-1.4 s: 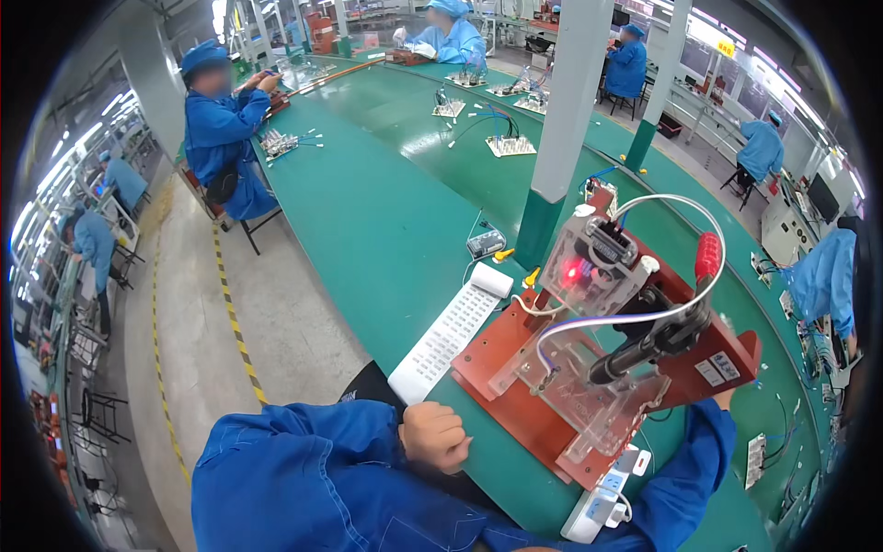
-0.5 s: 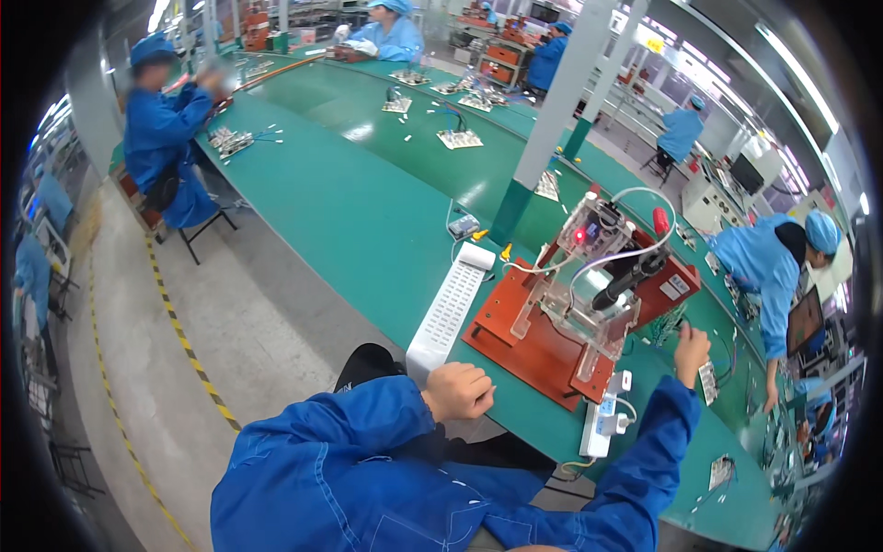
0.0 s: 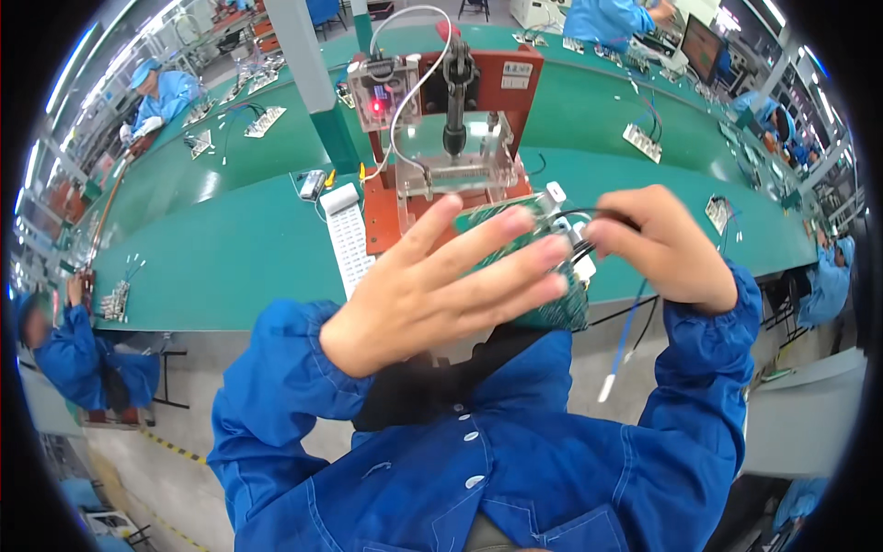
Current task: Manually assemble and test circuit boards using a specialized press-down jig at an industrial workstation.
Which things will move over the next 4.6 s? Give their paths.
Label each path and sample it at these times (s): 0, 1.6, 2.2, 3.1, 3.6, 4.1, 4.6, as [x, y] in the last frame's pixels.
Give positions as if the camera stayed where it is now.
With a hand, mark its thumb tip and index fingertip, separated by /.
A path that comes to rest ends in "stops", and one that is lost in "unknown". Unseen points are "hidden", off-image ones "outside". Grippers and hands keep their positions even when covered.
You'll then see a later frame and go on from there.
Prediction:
circuit board with coloured wires: [531, 269] [455, 200] [480, 191] [447, 199] stops
white label strip roll: [348, 237] [348, 237] [348, 237] [354, 267] [343, 257] [346, 264] [347, 264]
red-handled jig press lever: [446, 30] [446, 30] [446, 30] [446, 30] [446, 30] [446, 30] [490, 141]
left hand: [491, 281]/[548, 269] [382, 78]/[380, 46] [470, 128]/[494, 130] [367, 320]/[340, 297] [346, 297]/[332, 275] [330, 291]/[324, 280] [329, 285]/[328, 283]
right hand: [589, 232]/[599, 243] [442, 215]/[423, 221] [446, 225]/[430, 230] [399, 344]/[386, 316] [356, 299]/[349, 291] [377, 324]/[375, 319] [462, 162]/[432, 112]

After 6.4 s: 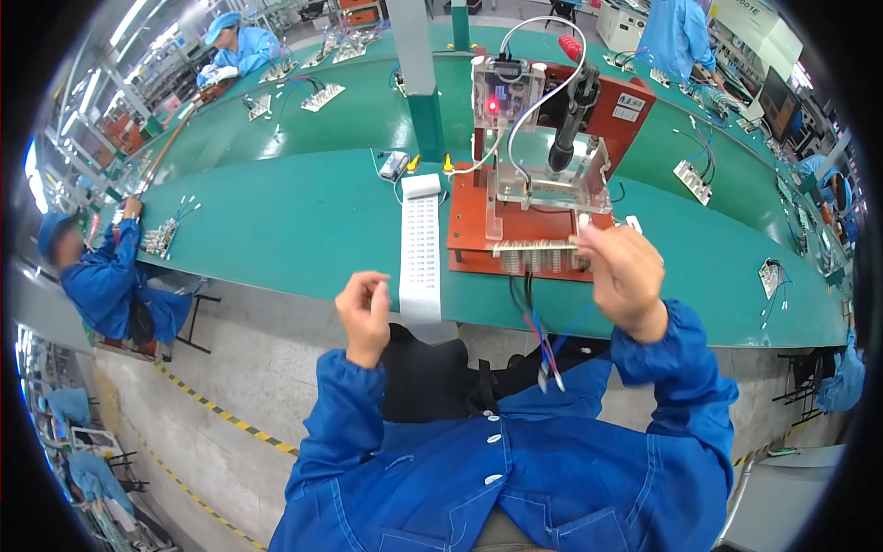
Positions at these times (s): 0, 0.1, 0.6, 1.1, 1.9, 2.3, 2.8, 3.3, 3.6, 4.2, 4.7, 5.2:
circuit board with coloured wires: [538, 255] [521, 271] [437, 286] [436, 284] [469, 291] [679, 204] [564, 113] [564, 113] hidden hidden hidden hidden
circuit board with coloured wires: [693, 181] [693, 181] [693, 181] [693, 181] [693, 181] [693, 181] [693, 181] [653, 160] [648, 162] [695, 177] [721, 137] [555, 385]
left hand: [387, 280]/[386, 276] [405, 324]/[404, 262] [322, 291]/[400, 208] [324, 285]/[395, 202] [361, 287]/[447, 216] [371, 273]/[364, 258] [342, 288]/[336, 276] [340, 282]/[337, 273] [362, 275]/[359, 269] [379, 263]/[375, 263] [394, 261]/[387, 247] [515, 345]/[556, 301]
right hand: [588, 248]/[581, 223] [576, 248]/[571, 194] [535, 275]/[526, 260] [514, 275]/[507, 272] [542, 292]/[525, 284] [702, 238]/[695, 231] [597, 135]/[592, 127] [650, 154]/[654, 145] [662, 166]/[663, 145] [704, 190]/[705, 190] [748, 139]/[743, 137] [578, 308]/[554, 288]

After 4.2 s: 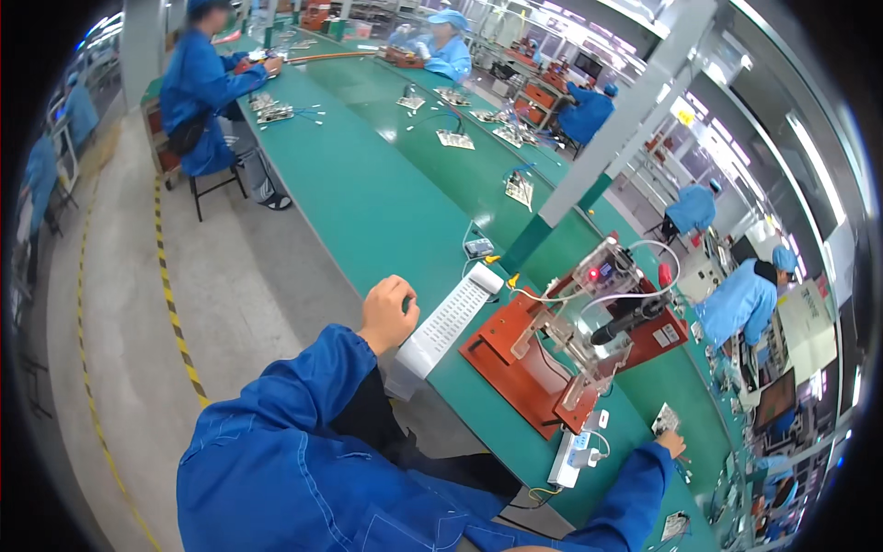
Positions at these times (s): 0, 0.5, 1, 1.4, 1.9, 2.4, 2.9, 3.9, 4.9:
circuit board with coloured wires: [666, 420] [709, 391] [526, 461] [527, 421] [565, 380] [573, 375] [578, 371] [559, 357] [559, 357]
red-handled jig press lever: [665, 275] [665, 275] [665, 275] hidden hidden hidden [645, 338] [633, 345] [633, 345]
left hand: [411, 303]/[409, 300] [436, 313]/[442, 300] [485, 432]/[541, 420] [475, 429]/[518, 374] [492, 371]/[522, 324] [660, 254]/[671, 242] [643, 322]/[654, 328] [422, 349]/[422, 314] [410, 308]/[411, 295]
right hand: [666, 435]/[666, 435] [727, 405]/[725, 403] [547, 436]/[537, 415] [461, 448]/[489, 415] [533, 379]/[515, 380] [540, 362]/[515, 364] [527, 361]/[514, 356] [417, 384]/[429, 361] [508, 406]/[516, 401]

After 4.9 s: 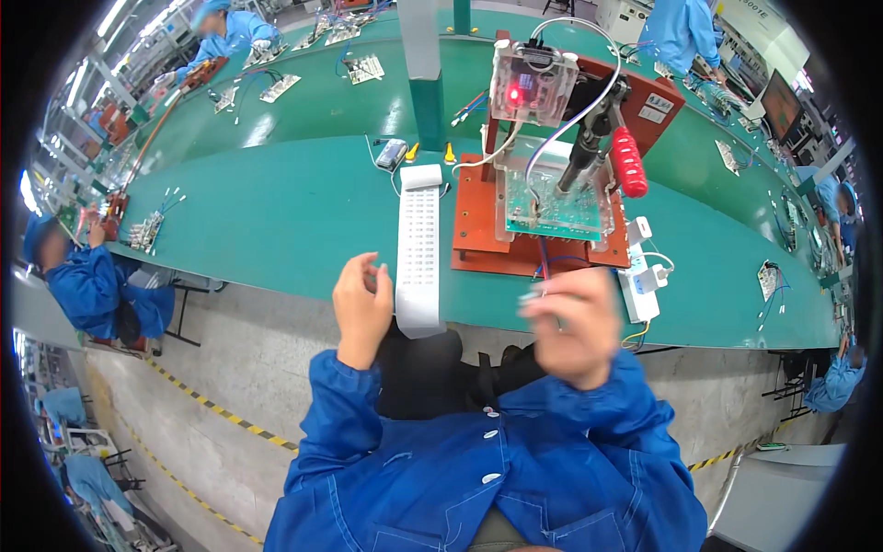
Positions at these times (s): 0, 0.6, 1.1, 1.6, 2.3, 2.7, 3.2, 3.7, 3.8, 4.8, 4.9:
circuit board with coloured wires: [555, 207] [555, 207] [555, 207] [555, 207] [559, 292] [532, 330] stops
red-handled jig press lever: [629, 163] [623, 169] [627, 177] [603, 42] stops
left hand: [379, 266]/[369, 254] [396, 255]/[393, 254] [393, 252]/[391, 252] [388, 253]/[387, 255] [439, 329]/[427, 302] [514, 353]/[533, 300] [518, 360]/[527, 298] stops
right hand: [534, 307]/[538, 300] [605, 176]/[609, 130] [612, 162]/[616, 127] [659, 128]/[682, 123] [607, 280]/[603, 243] [552, 299]/[546, 274] [566, 314]/[571, 311] [561, 314]/[564, 310] stops

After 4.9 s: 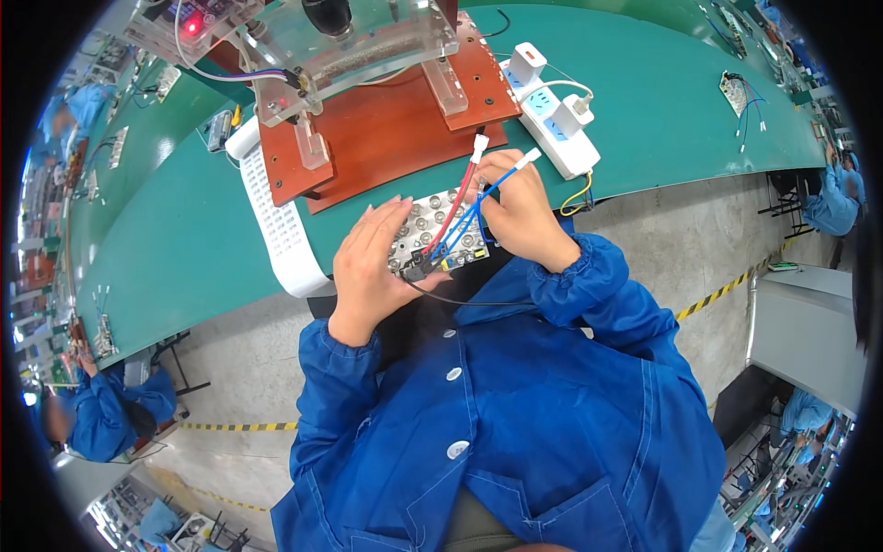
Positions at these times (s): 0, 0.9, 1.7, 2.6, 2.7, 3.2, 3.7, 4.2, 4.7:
circuit board with coloured wires: [439, 235] [438, 231] [439, 220] [416, 232] [426, 228] [432, 223] [428, 224] [426, 218] [519, 250]
white label strip roll: [277, 218] [277, 218] [277, 218] [277, 218] [277, 218] [277, 218] [288, 202] [252, 226] [246, 235]
left hand: [444, 272]/[411, 203] [441, 270]/[413, 205] outside outside outside [259, 544]/outside [367, 287]/[337, 274] [254, 310]/[246, 301] [257, 342]/[234, 336]
right hand: [470, 197]/[471, 190] [475, 221]/[464, 183] [475, 258]/[478, 163] [442, 270]/[448, 178] [448, 271]/[458, 177] [453, 267]/[467, 176] [465, 260]/[471, 169] [459, 253]/[469, 168] [545, 301]/[593, 185]

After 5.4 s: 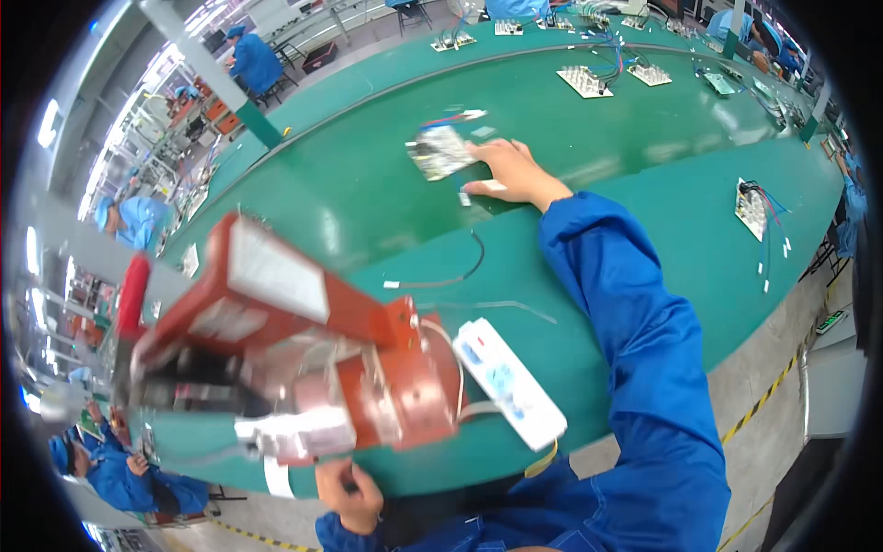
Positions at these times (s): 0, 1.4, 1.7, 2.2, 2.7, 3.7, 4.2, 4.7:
circuit board with coloured wires: [584, 81] [493, 337] [381, 533] outside [336, 446] [331, 373] [332, 396] [332, 396]
white label strip roll: [279, 477] [279, 477] [279, 477] [279, 477] [279, 477] [279, 477] [279, 477] [258, 470]
red-handled jig press lever: [134, 293] [134, 293] [134, 293] hidden hidden [167, 379] [205, 478] [205, 478]
left hand: [350, 469]/[347, 464] [375, 449]/[370, 451] [368, 540]/outside [370, 551]/[342, 526] [297, 505]/[241, 480] [150, 390]/[133, 360] [290, 481]/[253, 478] [311, 485]/[281, 461]
right hand: [469, 183]/[479, 150] [606, 373]/[567, 369] [478, 547]/[417, 538] [414, 529]/[385, 503] [348, 430]/[362, 432] [343, 378]/[353, 358] [405, 488]/[401, 455] [333, 479]/[322, 470]

